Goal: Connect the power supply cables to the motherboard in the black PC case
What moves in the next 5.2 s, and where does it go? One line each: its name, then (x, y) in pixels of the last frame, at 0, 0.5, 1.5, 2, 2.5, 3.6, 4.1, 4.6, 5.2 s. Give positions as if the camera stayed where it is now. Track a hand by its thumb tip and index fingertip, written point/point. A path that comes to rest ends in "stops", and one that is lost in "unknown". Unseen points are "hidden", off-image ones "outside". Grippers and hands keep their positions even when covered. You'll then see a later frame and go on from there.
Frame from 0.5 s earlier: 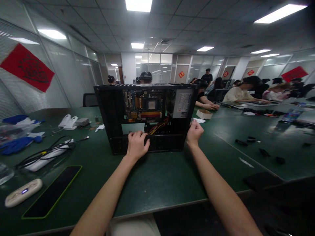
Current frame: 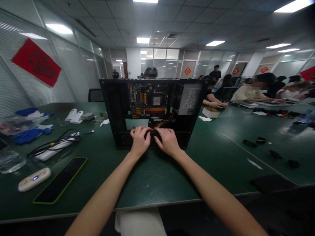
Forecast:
yellow and black cable with white plug: (159, 125) (158, 137) (158, 135) (156, 137) (155, 141) (156, 140) (161, 133) (177, 131) (157, 135)
left hand: (148, 132)/(151, 130) (152, 156)/(159, 152) (149, 148)/(153, 147) (148, 152)/(148, 158) (146, 150)/(148, 155) (146, 152)/(148, 157) (150, 154)/(153, 144) (144, 148)/(148, 146) (144, 152)/(149, 153)
right hand: (156, 136)/(155, 128) (157, 142)/(157, 141) (150, 143)/(146, 141) (150, 151)/(147, 151) (148, 154)/(141, 151) (145, 151)/(143, 156) (154, 140)/(155, 151) (163, 142)/(166, 146) (130, 129)/(131, 127)

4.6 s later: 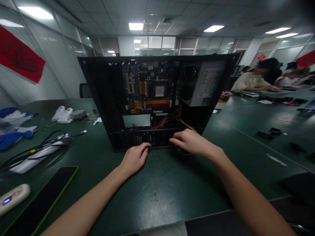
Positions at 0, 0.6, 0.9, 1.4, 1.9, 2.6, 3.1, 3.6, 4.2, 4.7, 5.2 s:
yellow and black cable with white plug: (190, 128) (167, 136) stops
red and yellow cable with white Molex plugs: hidden (132, 124) (139, 114) (148, 157) (150, 144) (150, 157) (147, 161) (155, 160) (151, 155) (164, 171) (176, 162)
left hand: (148, 150)/(152, 146) (148, 155)/(154, 155) (150, 154)/(155, 152) (152, 155)/(154, 147) (148, 156)/(151, 151) (151, 153)/(147, 150) (147, 159)/(146, 157) (153, 156)/(151, 151) (149, 156)/(151, 148) (157, 165)/(158, 161) (155, 166)/(158, 162)
right hand: (171, 142)/(174, 146) (129, 128)/(130, 125) (143, 98)/(141, 99) (151, 156)/(147, 157) (156, 143)/(151, 143) (149, 171)/(149, 167) (151, 153)/(154, 146) (155, 154)/(152, 143) (155, 157)/(151, 146) (156, 161)/(154, 160) (168, 146)/(170, 152)

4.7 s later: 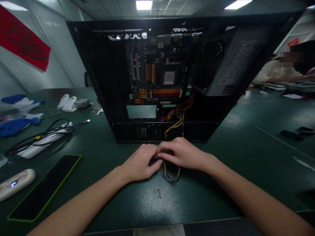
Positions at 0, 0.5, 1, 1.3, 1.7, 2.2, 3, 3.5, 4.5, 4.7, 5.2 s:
red and yellow cable with white Molex plugs: (168, 167) (182, 159) (198, 151) stops
red and yellow cable with black SATA plug: hidden hidden hidden hidden (132, 118) (134, 132) (151, 139) (145, 143) (146, 147) (147, 149) (152, 144)
left hand: (161, 160)/(162, 156) (159, 160)/(163, 156) (158, 161)/(161, 159) (158, 161)/(161, 159) (157, 159)/(159, 159) (138, 131)/(150, 129) (156, 147)/(154, 142) (144, 134)/(145, 132) (158, 143)/(157, 145) (159, 154)/(156, 146) (162, 160)/(160, 145)
right hand: (161, 156)/(158, 155) (175, 140)/(177, 147) (133, 126)/(141, 127) (130, 118)/(140, 125) (127, 122)/(129, 122) (150, 152)/(138, 143) (153, 157)/(154, 155) (157, 156)/(152, 156) (155, 170)/(150, 152) (148, 164)/(147, 153) (156, 152)/(151, 149)

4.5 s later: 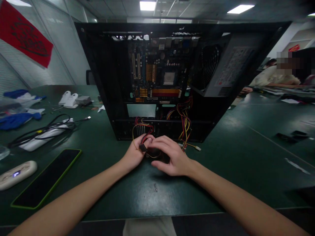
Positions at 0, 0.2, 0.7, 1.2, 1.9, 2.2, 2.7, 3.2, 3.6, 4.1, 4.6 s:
red and yellow cable with black SATA plug: (144, 143) (145, 145) (150, 141) (146, 138) (149, 141) (149, 140) (150, 149) (153, 151) (154, 150) (154, 144) (150, 146)
left hand: (155, 139)/(155, 142) (157, 150)/(154, 143) (159, 156)/(158, 142) (154, 145)/(155, 143) (156, 144)/(160, 146) (143, 131)/(150, 128) (155, 151)/(154, 155) (156, 155)/(162, 149) (152, 150)/(161, 149) (154, 146)/(155, 148) (149, 144)/(148, 146)
right hand: (152, 165)/(148, 148) (145, 159)/(145, 149) (154, 148)/(149, 146) (156, 150)/(149, 146) (154, 160)/(147, 156) (157, 151)/(151, 149) (152, 159)/(155, 152) (158, 152)/(154, 151) (158, 153)/(154, 151) (155, 147)/(154, 145) (153, 156)/(152, 153)

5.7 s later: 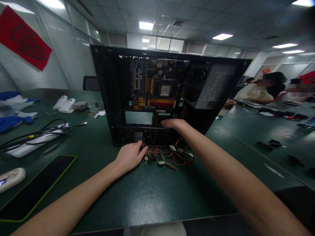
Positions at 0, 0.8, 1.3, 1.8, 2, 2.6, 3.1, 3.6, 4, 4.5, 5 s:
multicolored cable with wide black ATX connector: hidden (158, 119) (151, 144) (166, 142) (175, 133) (167, 149) (170, 146) (176, 134) (171, 140) (165, 144) (163, 144)
left hand: (146, 147)/(142, 151) (141, 143)/(133, 149) (151, 150)/(152, 145) (154, 156)/(158, 153) (159, 162)/(163, 160) (152, 155)/(152, 154) (150, 153)/(152, 150) (153, 155)/(154, 153) (156, 163)/(160, 159) (156, 157)/(160, 153) (156, 153)/(156, 149)

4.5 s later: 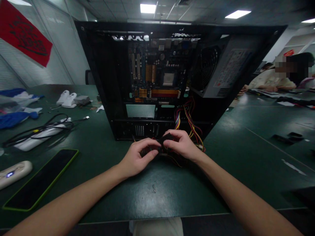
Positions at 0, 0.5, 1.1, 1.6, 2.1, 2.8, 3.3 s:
multicolored cable with wide black ATX connector: (167, 138) (165, 139) (162, 138) (162, 139) (163, 143) (164, 151) (161, 150)
left hand: (157, 152)/(161, 148) (157, 147)/(158, 144) (156, 143)/(154, 142) (157, 144)/(158, 143) (156, 146)/(157, 144) (153, 152)/(159, 148) (153, 152)/(159, 148)
right hand: (160, 144)/(164, 144) (161, 143)/(163, 147) (159, 142)/(162, 148) (159, 143)/(160, 142) (158, 149)/(156, 145) (159, 153)/(156, 150) (158, 153)/(156, 150)

